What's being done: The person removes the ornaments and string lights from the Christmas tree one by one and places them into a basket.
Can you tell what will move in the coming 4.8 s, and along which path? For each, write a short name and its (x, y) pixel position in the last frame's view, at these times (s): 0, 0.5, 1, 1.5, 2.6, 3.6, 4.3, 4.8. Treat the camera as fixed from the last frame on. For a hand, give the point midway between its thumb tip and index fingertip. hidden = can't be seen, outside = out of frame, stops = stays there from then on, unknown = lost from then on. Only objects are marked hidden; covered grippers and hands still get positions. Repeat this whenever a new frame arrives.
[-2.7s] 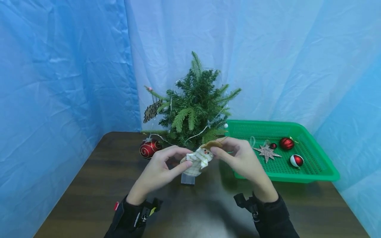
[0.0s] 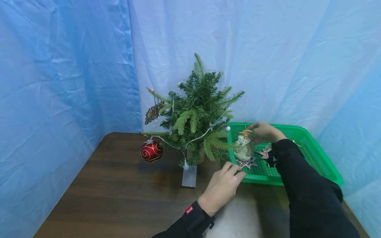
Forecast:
left hand: (240, 175) (239, 175) (239, 175) (239, 176) (234, 185) (139, 134) (142, 134) (144, 134)
right hand: (246, 132) (248, 135) (247, 138) (247, 138) (258, 120) (213, 174) (159, 172) (156, 154)

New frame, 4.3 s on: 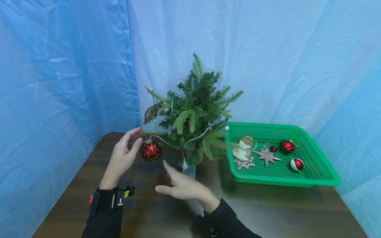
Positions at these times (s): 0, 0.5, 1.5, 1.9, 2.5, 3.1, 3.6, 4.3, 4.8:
right hand: (158, 172) (155, 154) (152, 154) (152, 153) (152, 151) (153, 150) (150, 152) (147, 153) (147, 151)

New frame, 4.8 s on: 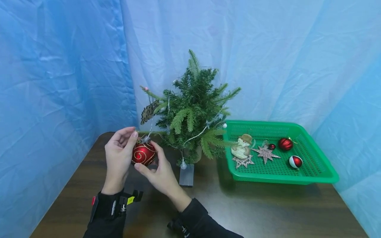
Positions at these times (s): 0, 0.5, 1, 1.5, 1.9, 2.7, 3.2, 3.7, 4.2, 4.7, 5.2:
large red bauble with gold swirls: (143, 153) (145, 152) (140, 156) (139, 155) (142, 152) (144, 150) (147, 151) (160, 147) (171, 150) (190, 148) (234, 146)
left hand: (135, 130) (134, 127) (131, 128) (123, 133) (126, 134) (126, 137) (125, 140) (137, 142) (150, 148) (171, 152) (212, 158)
right hand: (143, 151) (144, 151) (139, 154) (140, 152) (144, 149) (146, 147) (149, 150) (164, 145) (177, 145) (195, 143) (235, 138)

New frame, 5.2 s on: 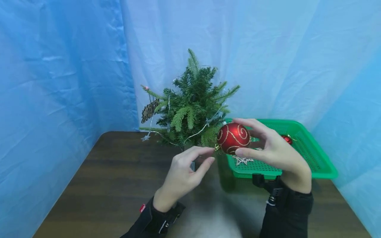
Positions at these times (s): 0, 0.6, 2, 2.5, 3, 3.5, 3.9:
large red bauble with gold swirls: (233, 139) (257, 131) (266, 160) (264, 162) stops
left hand: (212, 155) (243, 172) (238, 172) (238, 171) (240, 171) (246, 176) (207, 158)
right hand: (234, 135) (250, 128) (256, 157) (252, 153) (241, 133) (233, 116) (219, 103)

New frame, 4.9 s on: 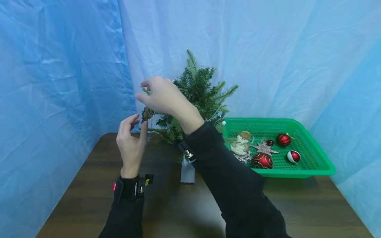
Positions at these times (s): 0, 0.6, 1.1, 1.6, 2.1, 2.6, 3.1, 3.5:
wooden Merry Christmas sign ornament: (148, 114) (143, 120) (144, 121) (140, 119) (135, 115) (129, 112) (123, 102) (142, 104)
left hand: (142, 118) (143, 121) (144, 121) (140, 120) (133, 119) (126, 118) (122, 120) (140, 126)
right hand: (138, 90) (138, 94) (144, 97) (145, 96) (142, 95) (138, 91) (132, 91) (151, 101)

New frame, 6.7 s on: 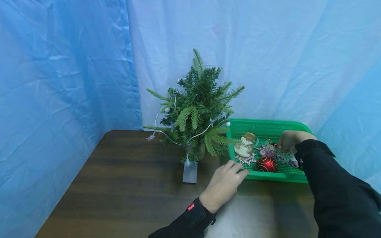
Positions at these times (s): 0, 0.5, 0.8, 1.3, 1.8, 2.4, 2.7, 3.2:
wooden Merry Christmas sign ornament: (282, 157) (287, 167) (286, 167) stops
right hand: (276, 150) (280, 157) unknown

